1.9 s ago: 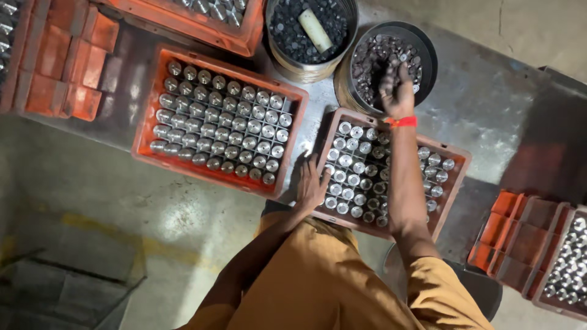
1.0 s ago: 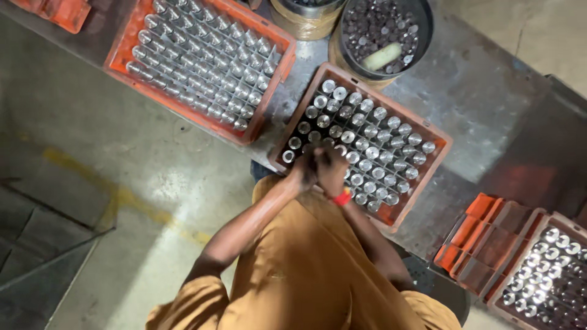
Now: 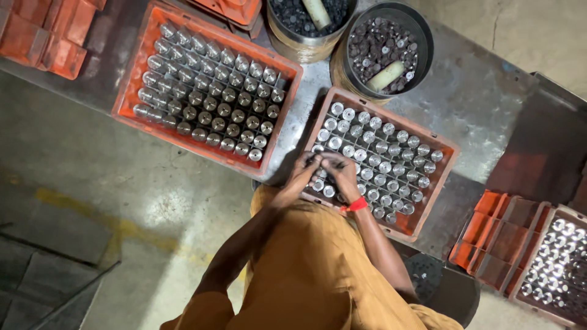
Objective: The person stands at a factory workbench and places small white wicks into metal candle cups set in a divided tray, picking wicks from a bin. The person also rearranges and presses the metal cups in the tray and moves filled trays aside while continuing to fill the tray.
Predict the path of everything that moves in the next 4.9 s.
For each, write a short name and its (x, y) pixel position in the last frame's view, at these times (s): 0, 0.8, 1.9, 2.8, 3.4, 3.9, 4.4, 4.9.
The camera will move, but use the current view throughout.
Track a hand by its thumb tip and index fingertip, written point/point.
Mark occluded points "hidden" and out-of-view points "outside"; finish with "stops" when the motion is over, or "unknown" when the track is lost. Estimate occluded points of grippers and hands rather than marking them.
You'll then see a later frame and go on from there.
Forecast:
handful of small dark caps: (312, 162) (317, 154) (324, 168) (324, 164) (313, 167) (326, 156) (319, 163) (324, 162)
left hand: (320, 157)/(320, 158) (322, 154)/(321, 144) (327, 156)/(328, 149) (326, 153)/(328, 152) (314, 153)/(319, 157) (332, 155)/(335, 149) (318, 151)/(321, 152) (332, 160)/(335, 152)
right hand: (321, 161)/(321, 154) (325, 151)/(320, 147) (325, 173)/(324, 167) (337, 163)/(337, 155) (358, 134)/(361, 133) (335, 154)/(336, 164) (360, 115)/(366, 111) (348, 149)/(345, 141)

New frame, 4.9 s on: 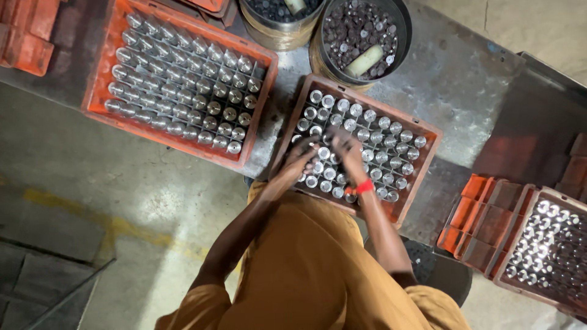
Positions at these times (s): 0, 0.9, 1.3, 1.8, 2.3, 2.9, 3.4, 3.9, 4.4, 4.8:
handful of small dark caps: (308, 152) (322, 157) (310, 165) (318, 155) (304, 159) (357, 158) hidden hidden hidden hidden
left hand: (316, 150)/(319, 141) (327, 156)/(331, 147) (311, 150)/(318, 152) (319, 144)/(322, 141) (302, 139)/(314, 141) (312, 138)/(328, 135) (297, 137)/(313, 138) (282, 138)/(295, 136) (264, 136)/(281, 135) (275, 135)/(291, 135)
right hand: (332, 138)/(329, 130) (331, 157)/(329, 147) (349, 123)/(352, 121) (325, 151)/(324, 146) (356, 105)/(360, 103) (352, 151)/(353, 145) (351, 146)/(355, 144) (375, 52)/(381, 41) (338, 19)/(346, 23) (394, 20)/(383, 29)

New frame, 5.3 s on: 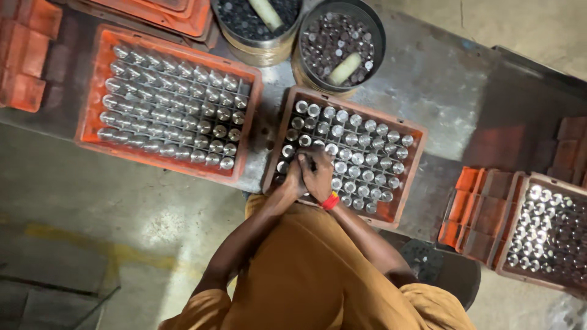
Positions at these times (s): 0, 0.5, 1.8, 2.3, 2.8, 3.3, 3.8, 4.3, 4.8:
handful of small dark caps: (305, 163) (310, 169) (303, 170) (312, 161) (314, 172) (333, 168) (320, 169) (324, 166) (319, 168)
left hand: (304, 145)/(319, 147) (310, 148)/(314, 151) (302, 150)/(305, 157) (318, 154)/(319, 143) (313, 156)/(316, 156) (338, 166)/(341, 156) (323, 154)/(325, 155) (329, 149)/(334, 152) (318, 154)/(325, 152)
right hand: (302, 156)/(302, 152) (347, 145)/(351, 140) (353, 123)/(357, 117) (347, 141)/(345, 133) (357, 162)/(360, 158) (343, 167)/(340, 159) (362, 135)/(365, 134) (355, 145)/(355, 139) (370, 119)/(372, 116)

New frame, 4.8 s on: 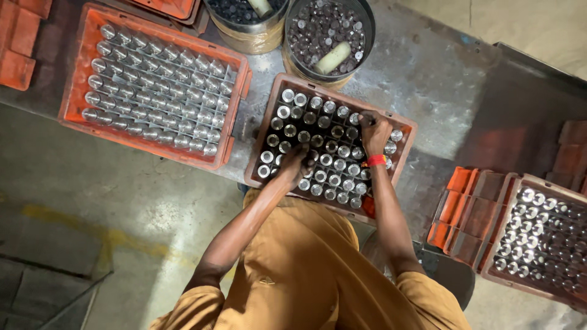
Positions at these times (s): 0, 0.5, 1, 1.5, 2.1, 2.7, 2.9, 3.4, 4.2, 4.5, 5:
handful of small dark caps: (307, 160) (320, 162) (317, 160) hidden hidden hidden hidden hidden hidden hidden hidden
handful of small dark caps: hidden hidden hidden hidden hidden hidden (328, 39) (295, 151) (302, 166) (310, 168) (313, 169)
left hand: (307, 146)/(313, 144) (324, 159)/(324, 149) (323, 151)/(331, 151) (320, 153)/(320, 151) (287, 158)/(290, 154) (254, 148)/(261, 148) (260, 148)/(265, 148) (292, 133)/(307, 135) (302, 149)/(312, 155) (313, 154)/(323, 152) (311, 157)/(320, 160)
right hand: (360, 112)/(363, 109) (355, 158)/(359, 152) (360, 150)/(362, 147) (366, 140)/(370, 135) (359, 81)/(360, 79) (299, 25)/(307, 17) (322, 11)/(317, 10) (295, 134)/(296, 131) (361, 121)/(368, 118) (360, 132)/(360, 124) (369, 163)/(370, 158)

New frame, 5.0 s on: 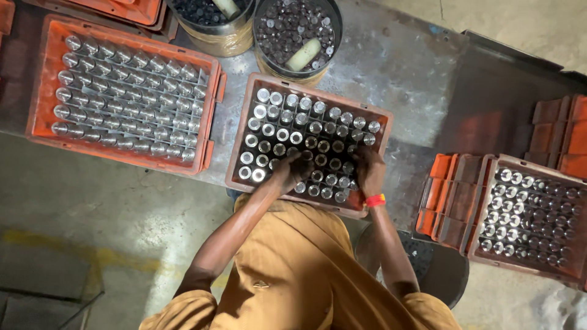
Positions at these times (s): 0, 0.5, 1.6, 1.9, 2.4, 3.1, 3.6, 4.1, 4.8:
handful of small dark caps: (302, 165) (310, 162) (315, 151) (299, 157) (305, 153) (307, 162) (314, 162) (310, 162) (316, 164)
left hand: (298, 153)/(308, 155) (317, 156)/(323, 150) (320, 152)/(321, 145) (295, 143)/(304, 145) (311, 145)/(317, 142) (314, 150)/(316, 156) (321, 152)/(328, 156) (309, 155)/(315, 151) (320, 163)/(322, 153)
right hand: (357, 154)/(358, 149) (352, 148)/(354, 143) (324, 152)/(324, 144) (360, 127)/(362, 122) (359, 124)/(362, 122) (370, 150)/(371, 145) (365, 149)/(368, 145) (372, 146)/(374, 144) (326, 163)/(325, 157)

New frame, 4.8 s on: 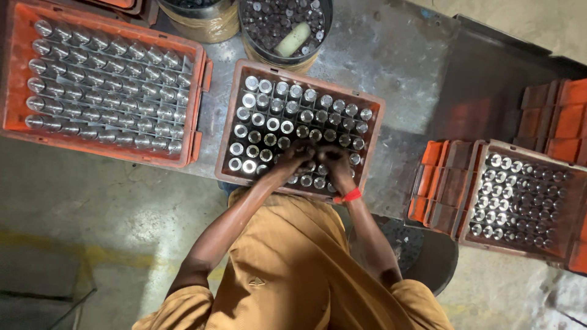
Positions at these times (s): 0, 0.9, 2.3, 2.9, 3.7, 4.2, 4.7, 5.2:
cream plastic cylinder: (293, 39) (293, 39) (299, 132) (284, 167) (257, 162) (279, 147) (286, 141) (266, 125)
handful of small dark caps: (308, 154) (397, 111) hidden hidden hidden hidden hidden hidden
left hand: (312, 154)/(314, 143) (243, 136)/(231, 130) (231, 121)/(216, 118) (267, 157)/(264, 149) (199, 140)/(193, 133) (195, 130)/(181, 128) stops
right hand: (318, 153)/(318, 148) (392, 97)/(394, 102) (307, 126)/(307, 109) (282, 175)/(285, 151) (247, 168)/(248, 155) (268, 149)/(276, 135) (277, 149)/(289, 137) (260, 125)/(267, 108)

